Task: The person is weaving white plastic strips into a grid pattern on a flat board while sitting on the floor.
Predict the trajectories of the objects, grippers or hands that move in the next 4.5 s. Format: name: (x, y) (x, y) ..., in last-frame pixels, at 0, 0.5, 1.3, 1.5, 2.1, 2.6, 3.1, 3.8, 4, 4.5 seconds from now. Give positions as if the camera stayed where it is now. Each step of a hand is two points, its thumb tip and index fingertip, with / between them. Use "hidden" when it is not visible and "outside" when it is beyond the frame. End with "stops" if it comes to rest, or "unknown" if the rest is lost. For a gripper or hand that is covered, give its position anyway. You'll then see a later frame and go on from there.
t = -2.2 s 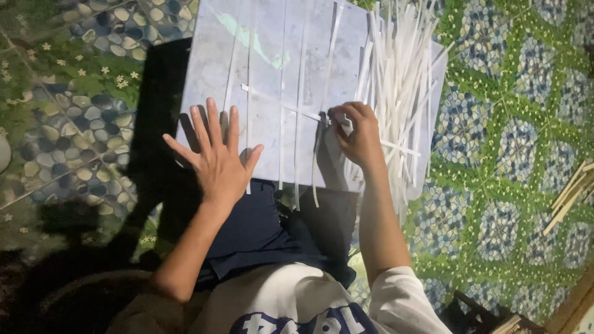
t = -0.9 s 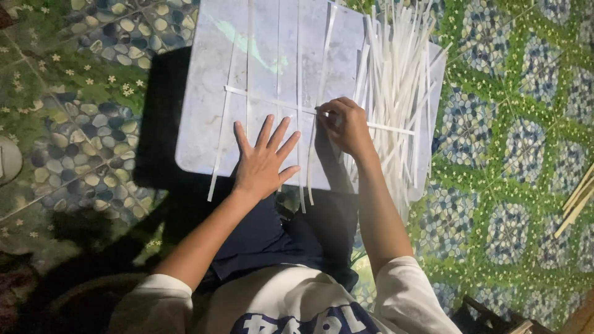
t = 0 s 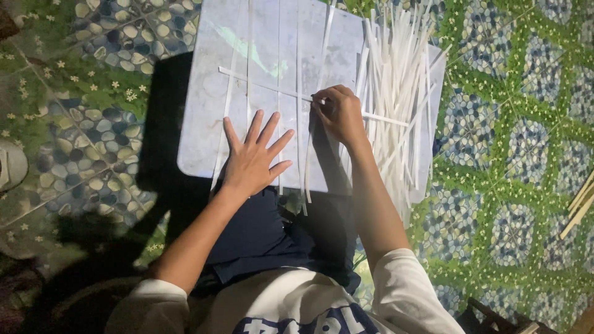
white plastic strip: (313, 98) (312, 93) (302, 85) (311, 87) stops
left hand: (290, 160)/(292, 131) (289, 160)/(293, 131) (290, 158)/(292, 132) (290, 158)/(279, 144) (289, 159)/(278, 146) (290, 157)/(281, 143) (290, 158)/(293, 132) stops
right hand: (316, 107)/(316, 101) (315, 100)/(313, 93) (307, 84)/(303, 80) (268, 107)/(257, 81) (258, 107)/(245, 93) (275, 104)/(262, 86) (296, 111)/(289, 88) (306, 121)/(303, 95) (315, 129)/(316, 101) (332, 120)/(331, 98)

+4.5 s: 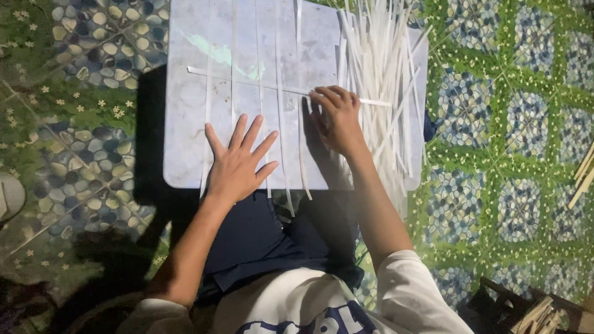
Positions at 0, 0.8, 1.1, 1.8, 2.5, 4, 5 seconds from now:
white plastic strip: hidden hidden hidden (385, 81) (468, 66) (394, 147) (368, 139)
left hand: (277, 161)/(276, 134) (277, 162)/(277, 135) (276, 162)/(276, 135) (276, 164)/(274, 134) (278, 165)/(277, 133) (300, 146)/(283, 108) (288, 121)/(281, 91)
right hand: (314, 115)/(310, 93) (349, 109)/(349, 79) (409, 102)/(413, 91) (380, 66)/(387, 76) (496, 38)/(480, 51) (364, 143)/(358, 136) (351, 135)/(346, 130)

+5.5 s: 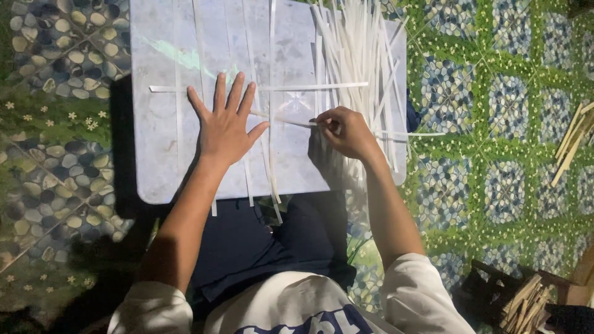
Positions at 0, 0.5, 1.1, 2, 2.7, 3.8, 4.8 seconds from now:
white plastic strip: (346, 130) (345, 121) (341, 121) (336, 116) (334, 117) (333, 121) (329, 117)
white plastic strip: (231, 72) (231, 72) (231, 72) (231, 72) (231, 72) (219, 105) (224, 103)
left hand: (268, 122)/(253, 87) (267, 121)/(251, 85) (265, 119)/(252, 85) (237, 181)/(241, 154) (245, 198)/(247, 176) (247, 194)/(245, 186) (267, 182)/(268, 164)
right hand: (326, 130)/(318, 121) (307, 131)/(303, 114) (299, 145)/(292, 117) (306, 127)/(297, 117) (287, 131)/(275, 125) (303, 123)/(291, 119) (296, 122)/(287, 115)

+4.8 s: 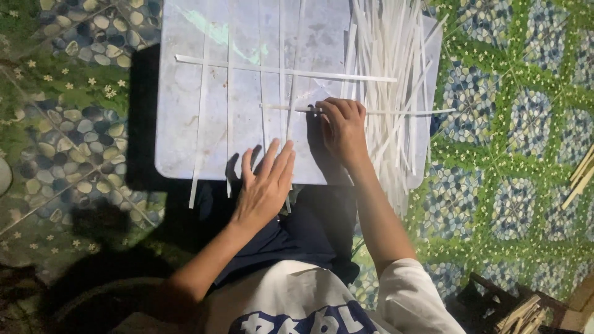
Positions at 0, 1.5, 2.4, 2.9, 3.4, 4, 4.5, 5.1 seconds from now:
white plastic strip: (359, 111) (346, 109) (325, 111) (320, 112) (310, 110) (307, 109) (293, 110) (293, 110)
left hand: (290, 170)/(294, 152) (304, 161)/(295, 129) (306, 163)/(294, 135) (306, 162)/(299, 132) (308, 164)/(298, 132) (303, 164)/(291, 148) (285, 185)/(274, 158) (192, 193)/(178, 199)
right hand: (325, 113)/(317, 105) (322, 110)/(316, 106) (298, 112)/(290, 106) (304, 118)/(297, 108) (302, 114)/(297, 107) (289, 107)/(284, 101) (216, 105)/(208, 102) (214, 102)/(209, 104)

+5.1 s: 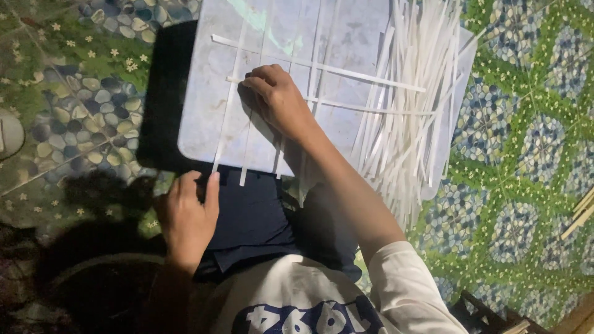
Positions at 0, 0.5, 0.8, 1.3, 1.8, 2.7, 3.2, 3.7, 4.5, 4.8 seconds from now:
white plastic strip: (330, 104) (330, 104) (331, 98) (335, 91) (336, 88) (326, 85) (321, 86) (326, 84) stops
left hand: (216, 174)/(199, 178) (202, 165)/(216, 185) (198, 153)/(208, 185) (197, 149)/(209, 179) (192, 145)/(206, 169) (228, 158)/(236, 178) (230, 164)/(206, 159) (253, 130)/(237, 103) (307, 130)/(296, 90) (305, 129)/(297, 90)
right hand: (252, 85)/(246, 85) (250, 85)/(242, 81) (253, 87)/(242, 84) (253, 86)/(242, 85) (251, 89)/(240, 85) (249, 94)/(246, 80) (284, 90)/(283, 77) (277, 133)/(280, 109) (338, 95)/(335, 87) (330, 97)/(330, 83)

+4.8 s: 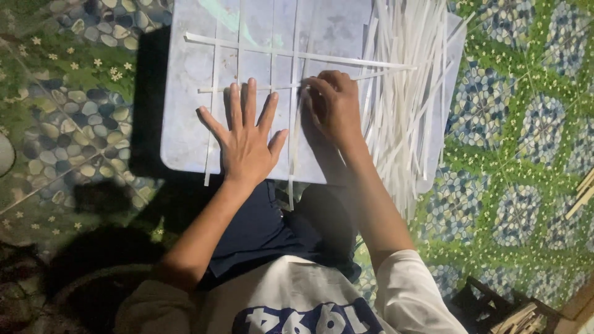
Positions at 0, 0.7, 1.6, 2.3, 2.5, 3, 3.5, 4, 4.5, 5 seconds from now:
white plastic strip: (304, 84) (307, 86) (304, 85) (302, 80) (302, 76) (298, 69) (300, 66) stops
right hand: (310, 96)/(307, 82) (322, 90)/(315, 82) (316, 85)/(310, 83) (314, 81)/(311, 80) (313, 77)/(310, 77) (309, 75)/(308, 69) (309, 69)/(313, 50) (300, 101)/(303, 75) (328, 81)/(325, 56) (322, 65)/(319, 49)

